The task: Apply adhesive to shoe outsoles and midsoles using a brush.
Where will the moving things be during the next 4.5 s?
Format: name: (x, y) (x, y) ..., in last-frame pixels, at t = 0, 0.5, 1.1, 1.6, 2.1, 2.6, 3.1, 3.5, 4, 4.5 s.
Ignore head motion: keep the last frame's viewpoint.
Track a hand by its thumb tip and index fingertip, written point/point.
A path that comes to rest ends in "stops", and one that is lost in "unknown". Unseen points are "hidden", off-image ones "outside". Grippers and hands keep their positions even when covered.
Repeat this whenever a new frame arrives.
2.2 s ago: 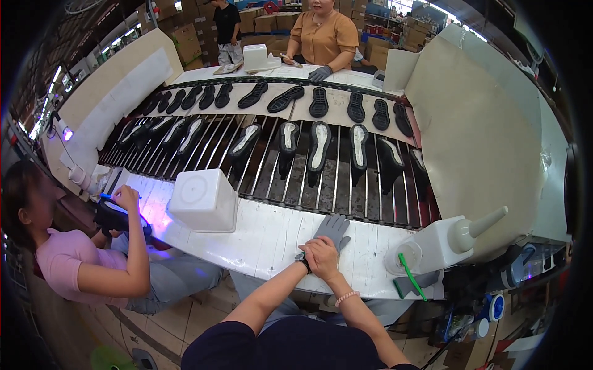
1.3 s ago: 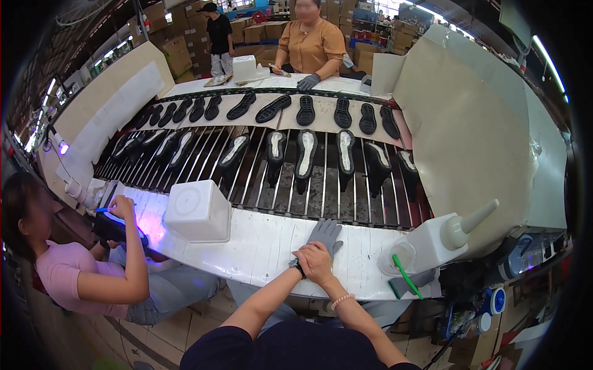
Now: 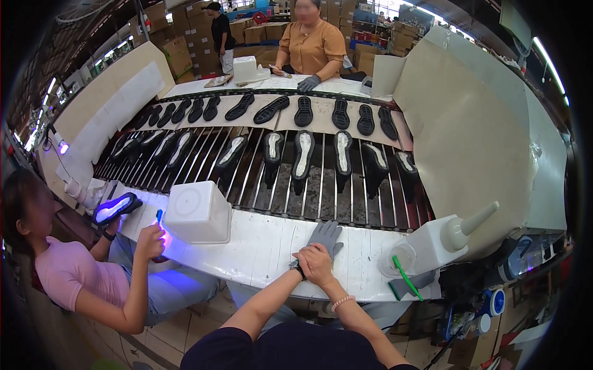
black ankle boot with white underside: (302, 158) (302, 158) (302, 158) (302, 158) (304, 156) (294, 160) (327, 231) (326, 266) (331, 273) (346, 278)
left hand: (340, 245)/(339, 229) (341, 246)/(339, 229) (342, 246)/(340, 229) (300, 183)/(297, 177) (295, 141)/(298, 141) (283, 144)/(288, 142) (263, 228)/(262, 203) (299, 280)/(289, 257) (323, 290)/(315, 269) (328, 289)/(320, 272)
right hand: (299, 256)/(296, 256) (300, 256)/(297, 256) (302, 256)/(298, 255) (339, 282)/(344, 267) (335, 286)/(340, 276) (336, 286)/(338, 274) (333, 259)/(356, 238) (389, 268)/(397, 257) (410, 278)/(413, 274) (409, 276)/(409, 273)

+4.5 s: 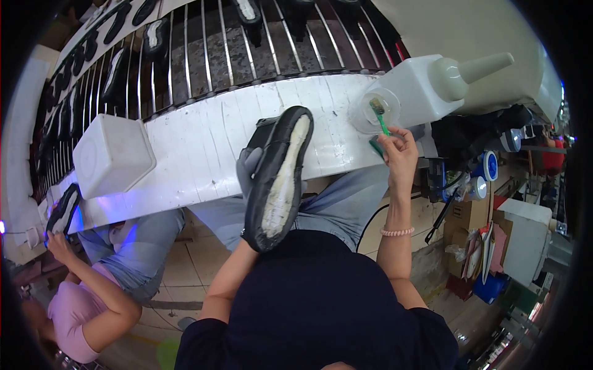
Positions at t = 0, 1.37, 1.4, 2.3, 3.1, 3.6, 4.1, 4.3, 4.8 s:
black ankle boot with white underside: (278, 176) (288, 172) (289, 172) (283, 173) (291, 175) (295, 143) (288, 138) (283, 134) (240, 139)
green toothbrush: (383, 123) (331, 120) (332, 117) (323, 190) (319, 183) (315, 123) (309, 145) (307, 95) (386, 119)
left hand: (275, 181)/(261, 155) (300, 175)/(275, 162) (300, 175)/(277, 162) (300, 167)/(281, 144) (306, 200)/(312, 147) (291, 174)/(308, 137) (281, 172)/(303, 131) (279, 169)/(297, 132) (211, 139)/(233, 120)
right hand: (386, 132)/(386, 128) (336, 132)/(339, 134) (337, 130)/(341, 131) (326, 198)/(329, 192) (326, 187)/(326, 173) (330, 128)/(332, 114) (331, 138)/(331, 128) (327, 109)/(330, 98) (392, 126)/(397, 125)

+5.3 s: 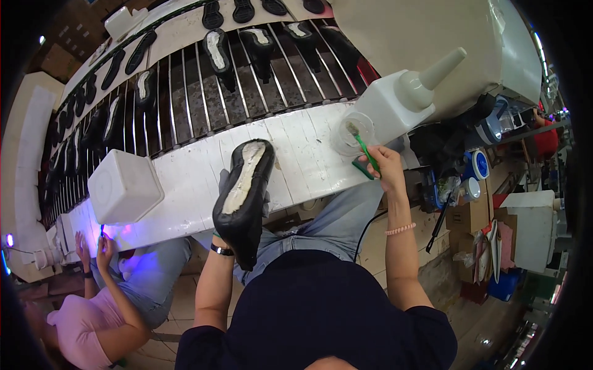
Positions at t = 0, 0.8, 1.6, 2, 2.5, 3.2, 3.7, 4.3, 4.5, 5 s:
black ankle boot with white underside: (244, 196) (273, 176) (285, 185) (282, 191) (273, 185) (279, 176) (285, 180) (294, 195) (300, 208) (300, 227)
green toothbrush: (362, 146) (309, 172) (292, 100) (303, 141) (317, 194) (306, 144) (311, 145) (330, 201) stops
left hand: (219, 174)/(259, 171) (246, 147)/(264, 142) (282, 173)/(280, 153) (268, 169)/(277, 162) (253, 161)/(267, 160) (252, 147)/(266, 144) (263, 149)/(278, 150) (277, 153)/(301, 165) (297, 171)/(318, 175) (319, 225)/(331, 211)
right hand: (369, 147)/(362, 148) (318, 180)/(321, 174) (303, 110)/(306, 108) (316, 144)/(321, 136) (328, 191)/(327, 180) (320, 153)/(327, 148) (324, 153)/(328, 147) (340, 204)/(337, 191) (336, 207)/(333, 193) (337, 203)/(331, 193)

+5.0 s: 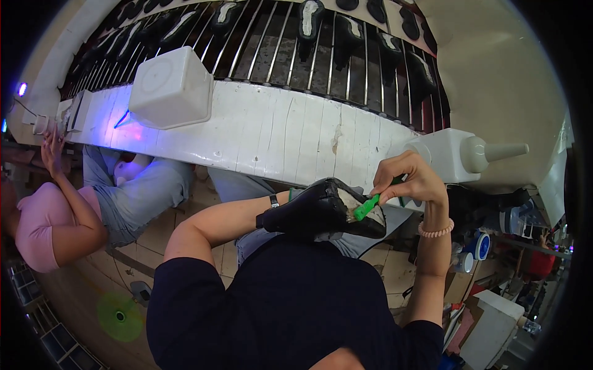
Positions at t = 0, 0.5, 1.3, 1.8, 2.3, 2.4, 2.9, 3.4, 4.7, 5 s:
black ankle boot with white underside: (326, 211) (335, 190) (325, 204) (322, 192) (284, 132) (283, 134) (248, 111) (256, 33) (270, 19) (270, 19)
green toothbrush: (373, 201) (379, 169) (368, 190) (378, 164) (377, 169) (377, 172) (373, 171) (375, 174) (371, 183) (367, 181)
black ankle boot with white underside: (348, 38) (348, 38) (348, 38) (348, 38) (348, 38) (348, 38) (348, 38) (348, 38) (348, 38) (331, 22)
left hand: (346, 218)/(360, 211) (347, 151)/(358, 166) (352, 214)/(364, 197) (338, 186)/(352, 181) (287, 173)/(265, 123) (282, 186)/(270, 133) (254, 132)/(258, 113) (263, 52)/(249, 46) (348, 62)/(338, 31) (323, 29)/(309, 15)
right hand: (378, 205)/(377, 194) (384, 177)/(385, 170) (376, 198)/(378, 183) (388, 174)/(390, 166) (378, 174)/(369, 174) (378, 177)/(367, 177) (377, 177)/(365, 177) (378, 178)/(366, 179) (369, 186)/(361, 191) (370, 185)/(358, 187)

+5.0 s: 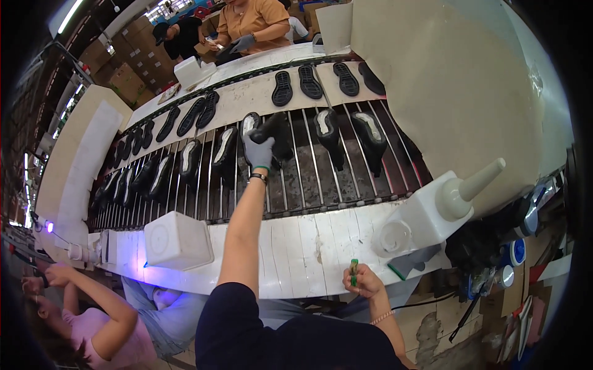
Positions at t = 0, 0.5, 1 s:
green toothbrush: (354, 273) (398, 242) (400, 242)
black ankle boot with white underside: (271, 134) (287, 250) (298, 260)
left hand: (271, 141)/(254, 132) (288, 289)/(292, 276) (305, 248)/(294, 241)
right hand: (355, 276)/(348, 281) (400, 257)/(402, 251) (407, 252)/(412, 250)

